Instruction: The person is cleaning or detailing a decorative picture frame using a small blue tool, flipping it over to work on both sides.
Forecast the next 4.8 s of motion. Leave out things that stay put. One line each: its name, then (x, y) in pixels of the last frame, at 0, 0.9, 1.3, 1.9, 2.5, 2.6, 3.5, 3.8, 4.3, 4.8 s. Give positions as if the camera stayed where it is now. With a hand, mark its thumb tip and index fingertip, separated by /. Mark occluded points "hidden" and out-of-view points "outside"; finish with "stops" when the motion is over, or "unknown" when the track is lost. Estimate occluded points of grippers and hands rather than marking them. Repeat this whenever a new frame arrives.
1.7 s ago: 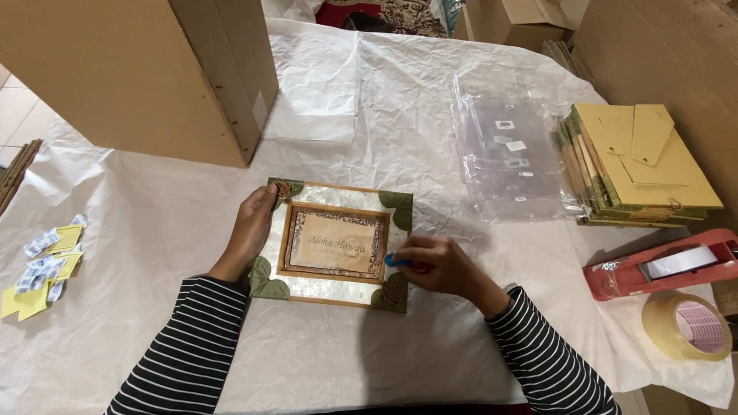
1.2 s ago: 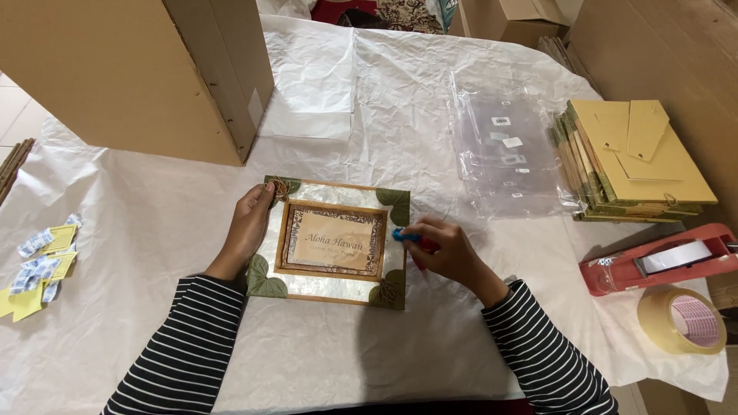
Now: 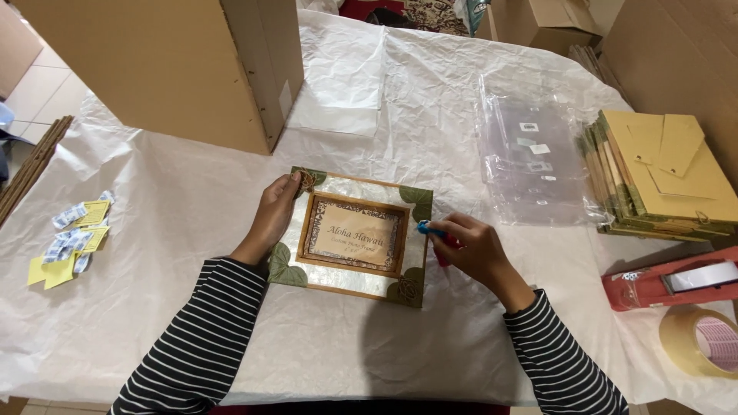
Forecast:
small blue and pink cleaning cloth: (436, 236) (422, 220) (415, 216) (421, 246) (404, 225) (402, 221) (394, 269) (426, 253) (415, 241) (416, 273)
right hand: (430, 234)/(428, 228) (419, 229)/(414, 226) (416, 235)/(411, 225) (408, 268)/(405, 271) (413, 241)/(400, 234) (413, 237)/(399, 230) (405, 270)/(394, 271) (426, 246)/(416, 240) (420, 245)/(413, 246) (418, 274)/(414, 278)

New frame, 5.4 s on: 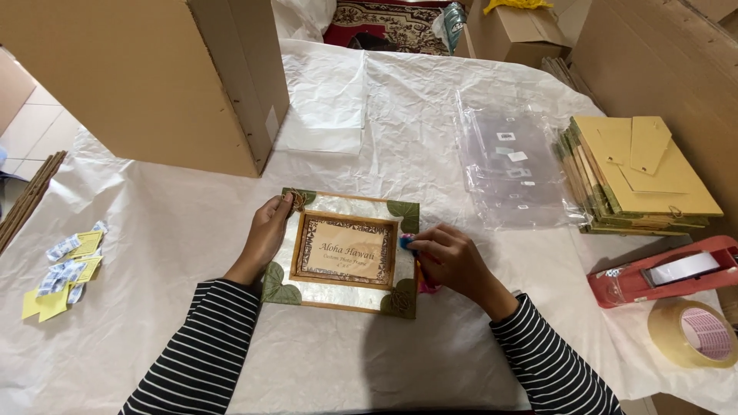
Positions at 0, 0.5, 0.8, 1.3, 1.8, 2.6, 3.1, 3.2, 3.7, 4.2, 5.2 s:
small blue and pink cleaning cloth: (416, 254) (419, 276) (413, 287) (412, 287) (414, 286) (426, 280) (407, 296) (410, 294) (427, 271) (394, 275) (397, 276)
right hand: (413, 248)/(408, 248) (419, 277)/(415, 275) (413, 293)/(408, 291) (413, 290)/(412, 288) (413, 287)/(412, 285) (425, 285)/(425, 280) (408, 299)/(404, 297) (404, 292)/(403, 289) (427, 253)/(431, 249) (402, 277)/(397, 282) (403, 278)/(395, 278)

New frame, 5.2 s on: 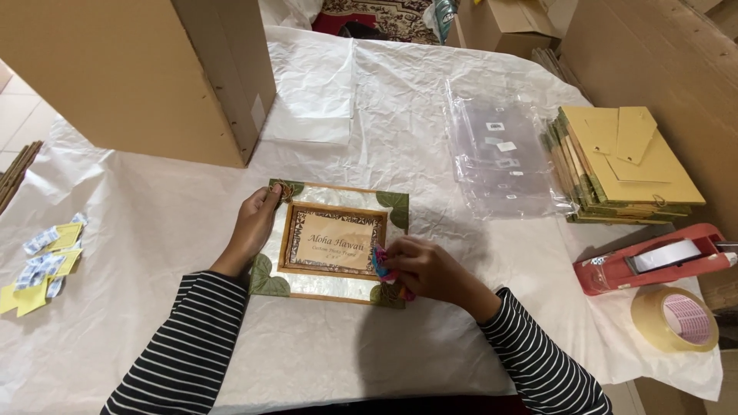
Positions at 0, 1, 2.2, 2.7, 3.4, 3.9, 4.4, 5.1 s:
small blue and pink cleaning cloth: (385, 266) (384, 275) (373, 290) (381, 282) (380, 284) (395, 285) (405, 263) (403, 218)
right hand: (391, 269)/(383, 268) (397, 278)/(387, 278) (382, 287)/(382, 294) (387, 286)/(388, 293) (390, 290)/(392, 290) (400, 288)/(398, 286) (412, 263)/(407, 261) (406, 232)/(402, 216)

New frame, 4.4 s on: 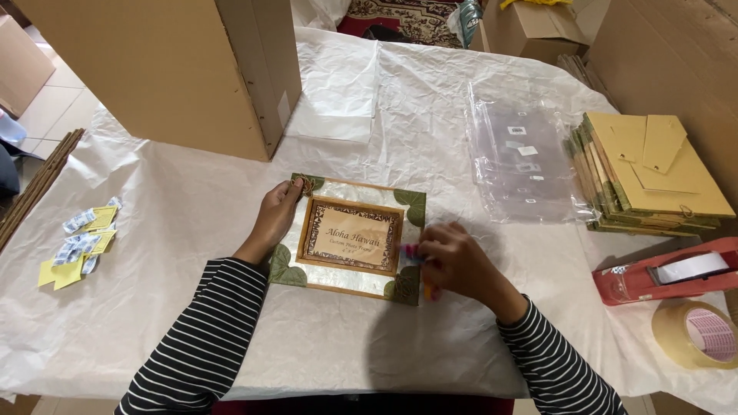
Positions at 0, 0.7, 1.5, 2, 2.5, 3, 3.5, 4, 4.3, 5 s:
small blue and pink cleaning cloth: (421, 261) (420, 216) (439, 187) (418, 190) (420, 195) (422, 191) (407, 192) (417, 190) (432, 194) (420, 192)
right hand: (428, 262)/(423, 259) (424, 231)/(420, 214) (417, 232)/(429, 183) (411, 237)/(421, 197) (404, 244)/(410, 205) (409, 236)/(419, 195) (397, 246)/(402, 203) (410, 229)/(419, 195) (420, 226)/(432, 191) (411, 232)/(419, 198)

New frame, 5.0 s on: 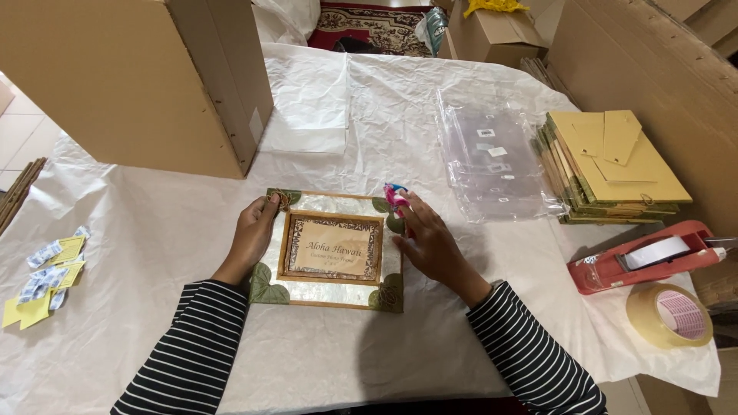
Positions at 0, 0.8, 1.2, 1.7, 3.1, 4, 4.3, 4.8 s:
small blue and pink cleaning cloth: (398, 198) (390, 224) (395, 226) (403, 218) (409, 206) (413, 242) stops
right hand: (392, 239)/(397, 205) (388, 247)/(391, 237) (395, 240)/(401, 242) (401, 236)/(405, 216) (402, 221)/(405, 198) (407, 241)/(388, 224) (410, 239)/(393, 216) (409, 238)/(395, 209)

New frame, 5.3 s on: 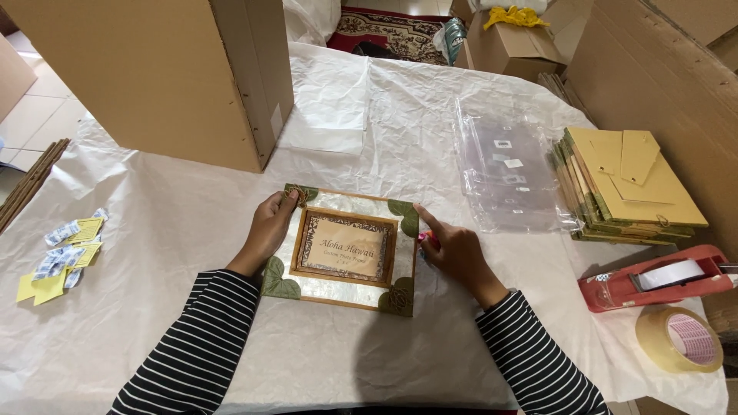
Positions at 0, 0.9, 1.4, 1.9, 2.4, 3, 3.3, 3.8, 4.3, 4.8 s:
small blue and pink cleaning cloth: (428, 241) (441, 229) (442, 234) (426, 245) (415, 269) (415, 241) (406, 251) (394, 283) (382, 276) (383, 276)
left hand: (295, 186)/(305, 200) (296, 188)/(306, 201) (296, 189)/(306, 201) (295, 190)/(305, 204) (297, 189)/(307, 202) (296, 190)/(306, 202) (295, 190)/(306, 202) (294, 190)/(304, 202) (295, 185)/(304, 203) (307, 229)/(306, 197)
right hand: (426, 238)/(417, 204) (433, 235)/(439, 206) (434, 237)/(448, 230) (414, 242)/(418, 243) (405, 272)/(407, 271) (407, 250)/(404, 240) (403, 261)/(398, 253) (391, 289)/(386, 283) (390, 284)/(381, 282) (386, 282)/(380, 280)

